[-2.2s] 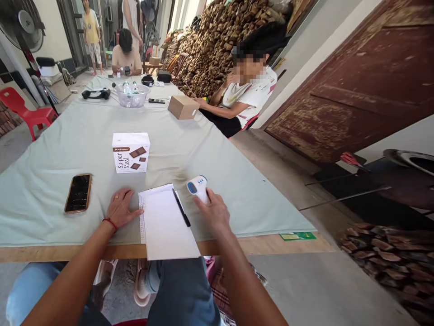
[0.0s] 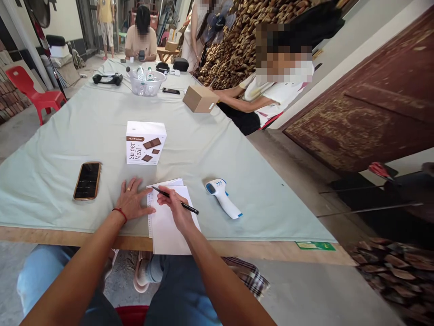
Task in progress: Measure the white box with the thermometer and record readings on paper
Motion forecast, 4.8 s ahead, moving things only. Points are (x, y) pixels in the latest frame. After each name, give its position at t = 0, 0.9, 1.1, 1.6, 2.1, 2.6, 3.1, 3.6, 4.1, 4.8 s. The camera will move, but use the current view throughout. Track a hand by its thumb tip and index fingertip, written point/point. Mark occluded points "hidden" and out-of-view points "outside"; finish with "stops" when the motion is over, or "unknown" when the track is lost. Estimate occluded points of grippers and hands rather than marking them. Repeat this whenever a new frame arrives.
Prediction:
right hand: (169, 192)/(160, 190) (157, 204)/(158, 206) stops

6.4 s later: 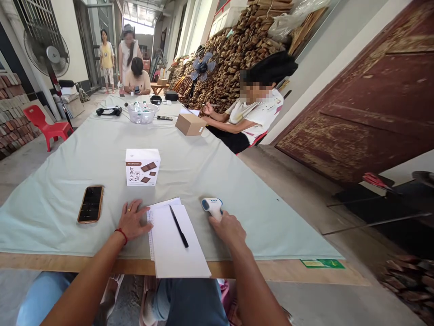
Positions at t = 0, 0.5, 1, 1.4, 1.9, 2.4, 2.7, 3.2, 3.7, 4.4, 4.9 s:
white and blue infrared thermometer: (217, 212) (205, 207) (202, 205) (202, 203) (159, 218) (151, 213) (152, 213) (152, 213) (153, 213) (222, 219) (224, 216)
white Super Meal box: (142, 168) (144, 167) (145, 167) (144, 172) (144, 187) (144, 184) (144, 184) (143, 186) (144, 185) (146, 182) (141, 163)
right hand: (212, 216)/(218, 215) (196, 211)/(197, 206) (197, 208)/(195, 209) (192, 209)/(192, 210) (151, 219)/(152, 227) (141, 213)/(143, 218) (141, 213)/(143, 218) (142, 214)/(144, 220) (144, 215)/(146, 221) (208, 220)/(207, 228) (213, 217)/(211, 224)

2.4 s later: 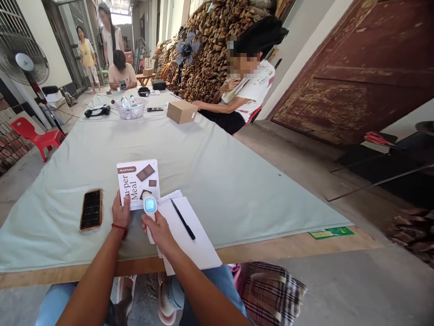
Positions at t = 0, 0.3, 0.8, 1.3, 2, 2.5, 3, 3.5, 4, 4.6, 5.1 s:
white and blue infrared thermometer: (150, 213) (151, 213) (151, 213) (152, 213) (220, 209) (222, 205) (213, 193) (215, 197) stops
black pen: (183, 220) (183, 220) (183, 220) (183, 220) (183, 220) (183, 220) (183, 220) (179, 211) (197, 220) (171, 203) (164, 205)
white Super Meal box: (138, 185) (138, 185) (138, 187) (138, 186) (139, 183) (134, 163) (134, 169) stops
white paper sheets: (183, 233) (183, 233) (183, 233) (183, 233) (183, 233) (183, 233) (183, 233) (183, 233) (178, 226) stops
left hand: (126, 195)/(127, 189) (127, 195)/(128, 190) (128, 196)/(127, 191) (132, 197)/(126, 190) (135, 200)/(126, 187) (127, 178)/(121, 172) (152, 224)/(147, 206) (160, 235)/(154, 209) (160, 227)/(152, 203) (162, 229)/(151, 206) (166, 240)/(150, 206)
right hand: (141, 214)/(145, 219) (142, 214)/(145, 218) (142, 215)/(145, 220) (144, 215)/(148, 221) (209, 211)/(209, 218) (214, 207)/(213, 214) (209, 196)/(214, 190) (179, 213)/(173, 207) (181, 205)/(180, 204) (162, 198)/(158, 196) (163, 198)/(156, 197)

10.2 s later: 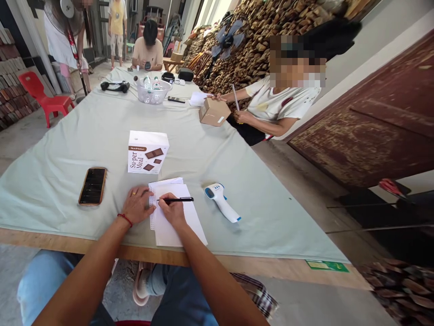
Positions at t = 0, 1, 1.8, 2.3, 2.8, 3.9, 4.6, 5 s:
white and blue infrared thermometer: (222, 201) (222, 201) (216, 186) (217, 186) (182, 186) (159, 180) stops
black pen: (176, 199) (187, 207) (187, 203) stops
white Super Meal box: (148, 152) (148, 152) (144, 152) (141, 152) (146, 170) stops
right hand: (161, 200)/(160, 201) (190, 196)/(177, 189) (210, 191)/(220, 181) (209, 191)/(222, 181) (173, 186)/(171, 193) (150, 179)/(152, 190) stops

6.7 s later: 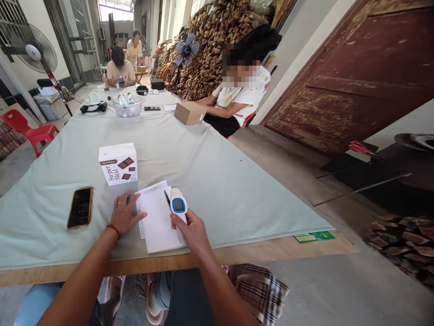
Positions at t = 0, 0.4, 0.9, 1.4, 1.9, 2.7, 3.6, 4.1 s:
white and blue infrared thermometer: (179, 213) (197, 196) (197, 195) (197, 200) stops
black pen: (169, 201) (169, 201) (169, 201) (164, 208) (156, 209) (153, 210) stops
right hand: (172, 212)/(171, 214) (193, 199)/(200, 192) (183, 199)/(185, 197) (168, 201)/(161, 198) (154, 198)/(147, 200) (147, 211)/(147, 212) stops

